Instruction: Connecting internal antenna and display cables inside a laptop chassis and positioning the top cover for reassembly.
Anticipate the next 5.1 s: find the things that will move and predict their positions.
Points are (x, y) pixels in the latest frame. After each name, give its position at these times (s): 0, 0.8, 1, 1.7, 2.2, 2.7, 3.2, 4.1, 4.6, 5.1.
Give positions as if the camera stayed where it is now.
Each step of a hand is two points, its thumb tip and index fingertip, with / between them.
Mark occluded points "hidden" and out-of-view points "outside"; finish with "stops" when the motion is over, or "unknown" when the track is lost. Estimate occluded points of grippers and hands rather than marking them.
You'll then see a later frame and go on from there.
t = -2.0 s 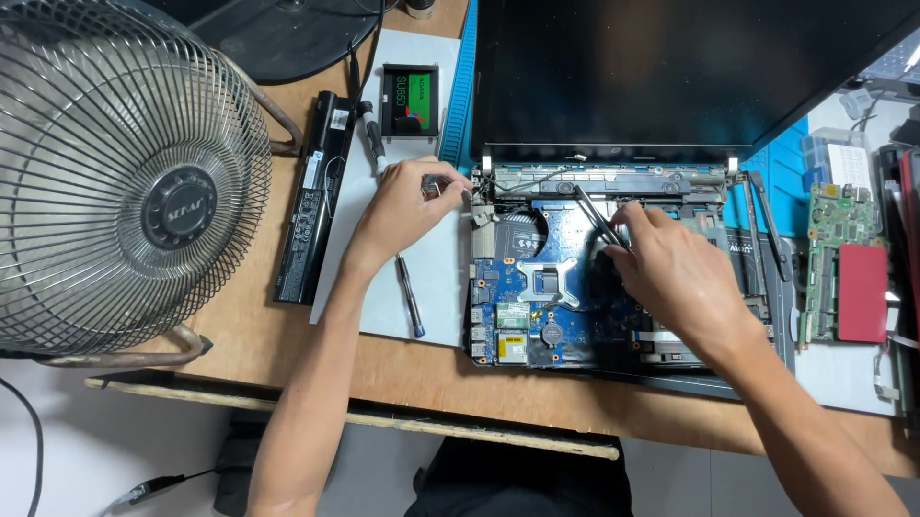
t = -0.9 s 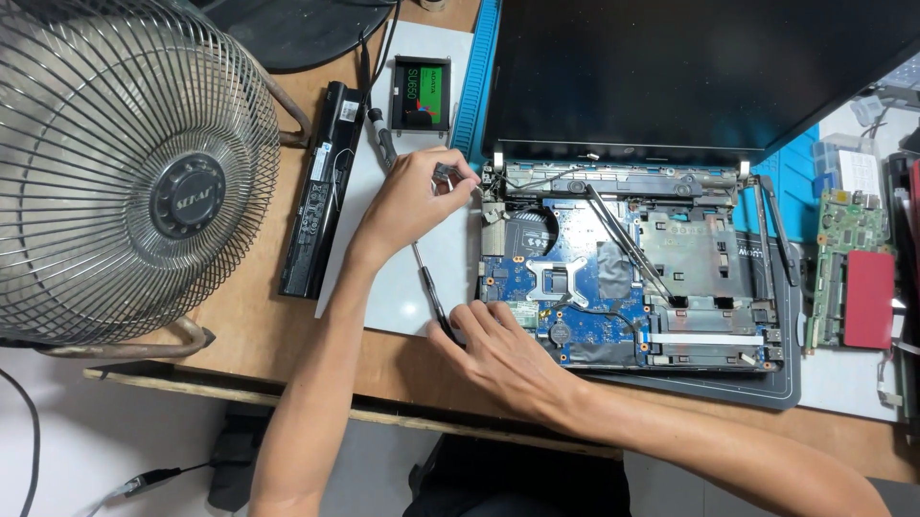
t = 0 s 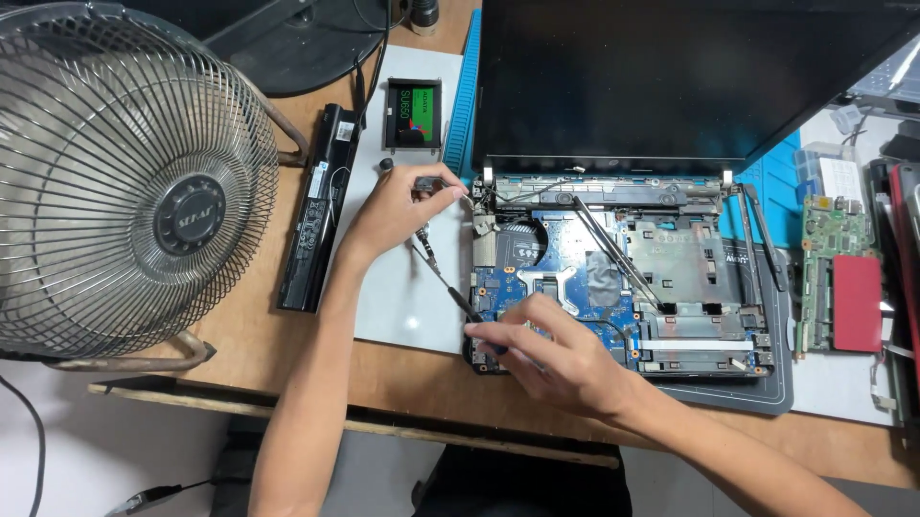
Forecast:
black screwdriver with blue cap: (457, 297) (428, 330) (431, 336) (485, 339) (542, 149) (533, 140) (502, 153) (485, 146) (474, 132) (474, 140)
left hand: (456, 194)/(467, 193) (466, 186)/(463, 198) (467, 188)/(465, 198) (468, 197)/(465, 207) (467, 214)/(457, 220) (472, 212)/(486, 215) (482, 245)/(504, 215) (454, 248)/(490, 210) (462, 245)/(492, 205) (463, 250)/(494, 209)
right hand: (485, 342)/(472, 333) (444, 405)/(431, 398) (442, 414)/(438, 405) (504, 372)/(507, 352) (557, 139)/(596, 117) (547, 130)/(588, 108) (513, 156)/(528, 134) (500, 145)/(502, 129) (476, 130)/(483, 100) (475, 133)/(493, 119)

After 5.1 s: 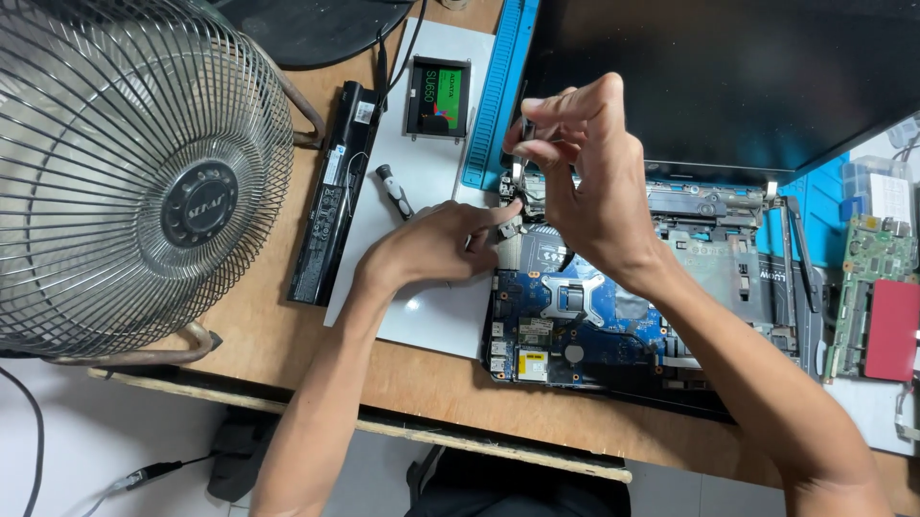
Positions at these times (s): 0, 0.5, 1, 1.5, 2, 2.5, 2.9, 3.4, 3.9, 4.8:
black screwdriver with blue cap: (525, 141) (535, 146) (522, 178) (464, 301) (448, 291) (453, 303) stops
gray and white precision screwdriver: (400, 200) (400, 200) (400, 200) (418, 247) (378, 159) (411, 189) stops
left hand: (492, 253)/(527, 209) (485, 251)/(521, 224) (483, 228)/(514, 213) (424, 212)/(413, 213) (384, 192)/(393, 160) (466, 175)/(459, 175) (489, 184)/(487, 187) (497, 205)/(518, 211) (500, 205)/(519, 211) (521, 203)/(514, 209)
right hand: (526, 133)/(552, 120) (525, 132)/(576, 118) (519, 186)/(541, 141) (466, 365)/(444, 372) (460, 351)/(427, 348) (493, 315)/(462, 303) (588, 222)/(591, 197) (581, 228)/(583, 211) (578, 224)/(578, 212) (577, 220)/(575, 209)

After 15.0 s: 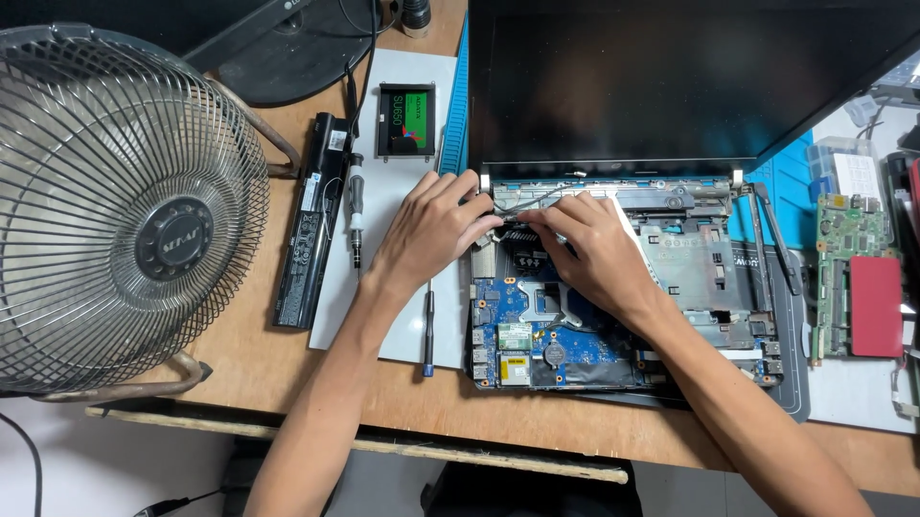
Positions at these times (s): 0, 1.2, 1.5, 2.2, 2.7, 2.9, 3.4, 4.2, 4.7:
left hand: (498, 215)/(485, 214) (469, 197)/(479, 204) (461, 197)/(471, 208) (464, 205)/(481, 216) (463, 213)/(478, 225) (459, 210)/(478, 223) (454, 204)/(482, 207) (452, 195)/(482, 206) (445, 193)/(471, 189)

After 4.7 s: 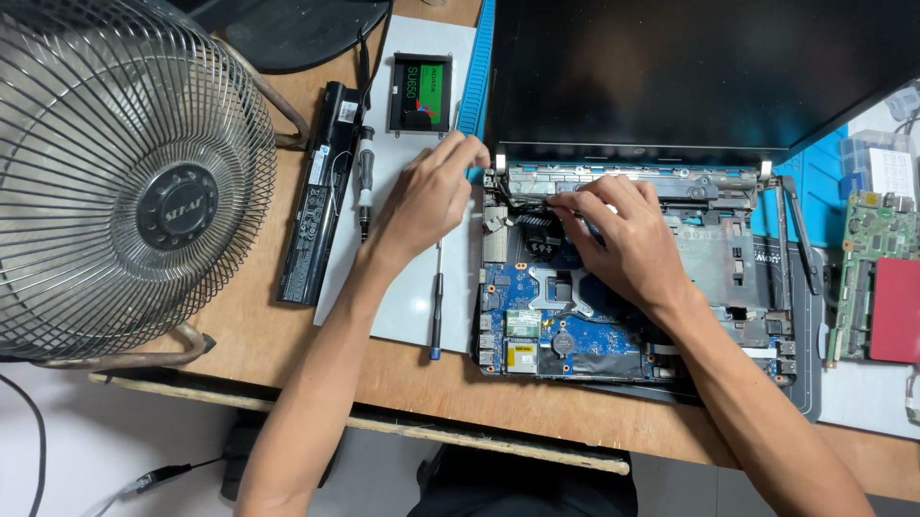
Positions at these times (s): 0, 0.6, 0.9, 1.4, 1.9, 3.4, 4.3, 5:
black display cable: (528, 201) (529, 201) (526, 204) (526, 205) (524, 201) (518, 202) stops
left hand: (459, 171)/(486, 169) (468, 171)/(485, 173) (469, 175)/(487, 177) (466, 180)/(505, 180) (462, 180)/(508, 190) (478, 182)/(476, 190) (487, 194)/(487, 197) (493, 200)/(496, 187)
right hand: (562, 210)/(556, 204) (568, 208)/(562, 201) (560, 218)/(554, 212) (545, 234)/(547, 208) (558, 213)/(556, 202) (538, 185)/(544, 171) (556, 198)/(531, 196) (559, 200)/(538, 198)

